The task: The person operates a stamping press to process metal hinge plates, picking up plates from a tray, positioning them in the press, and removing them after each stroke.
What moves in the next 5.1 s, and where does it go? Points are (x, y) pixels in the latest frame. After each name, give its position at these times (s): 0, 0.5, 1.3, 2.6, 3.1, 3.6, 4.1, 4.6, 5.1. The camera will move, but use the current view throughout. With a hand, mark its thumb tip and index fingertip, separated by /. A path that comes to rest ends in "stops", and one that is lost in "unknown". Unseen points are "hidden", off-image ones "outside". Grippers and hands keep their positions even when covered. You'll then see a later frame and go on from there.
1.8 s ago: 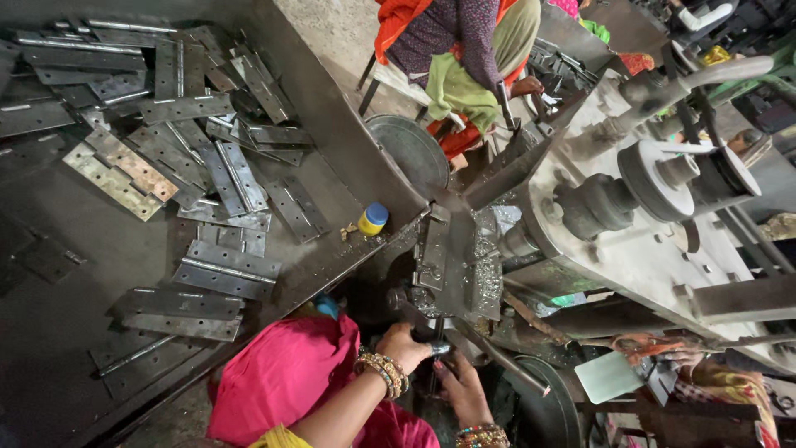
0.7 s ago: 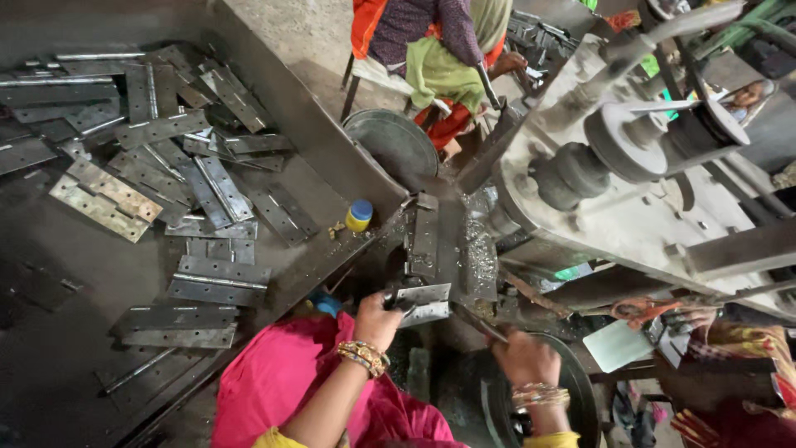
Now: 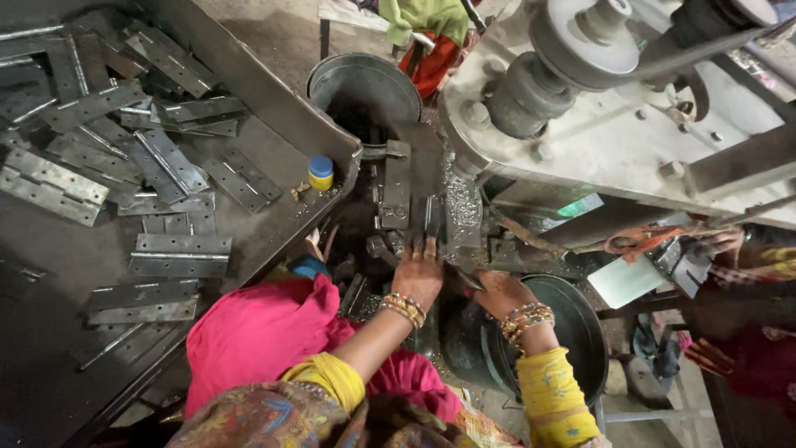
steel butt hinge: (430, 220) (424, 214) (424, 187) (426, 169) stops
metal machine lever handle: (470, 280) (454, 314) (471, 299) (474, 293) (477, 301) (469, 290) (457, 302) (453, 303) (451, 309)
left hand: (436, 263)/(437, 244) (427, 246)/(419, 229) (430, 220)/(422, 209) (426, 199)/(421, 188) (425, 199)/(422, 182) (422, 199)/(419, 185) (421, 198)/(416, 184) (420, 201)/(419, 184) (415, 205)/(415, 188)
right hand: (470, 291)/(475, 277) (460, 327)/(469, 326) (474, 302)/(484, 307) (490, 295)/(494, 285) (490, 302)/(498, 301) (477, 296)/(482, 292) (467, 314)/(475, 315) (466, 315)/(475, 316) (462, 319)/(471, 332)

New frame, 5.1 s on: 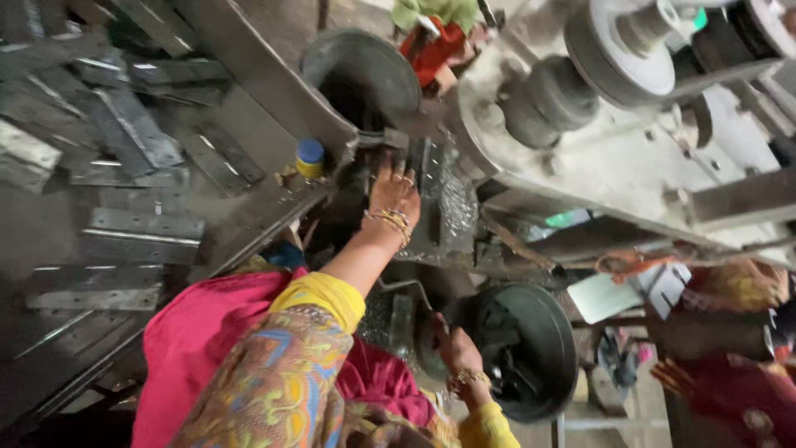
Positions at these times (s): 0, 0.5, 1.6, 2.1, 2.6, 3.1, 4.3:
steel butt hinge: (424, 164) (424, 255) (421, 228) (417, 207) (420, 205) (417, 194) (422, 158)
metal machine lever handle: (432, 311) (456, 292) (463, 290) (450, 282) (445, 291) (440, 290) (434, 307)
left hand: (409, 201)/(411, 183) (407, 274)/(418, 249) (422, 264)/(419, 252) (416, 230)/(415, 210) (418, 235)/(415, 216) (417, 229)/(412, 213) (420, 209)/(415, 200)
right hand: (440, 322)/(448, 336) (464, 279)/(481, 296) (480, 279)/(489, 283) (454, 296)/(465, 288) (454, 314)/(455, 304) (448, 307)/(460, 308) (436, 321)/(447, 322)

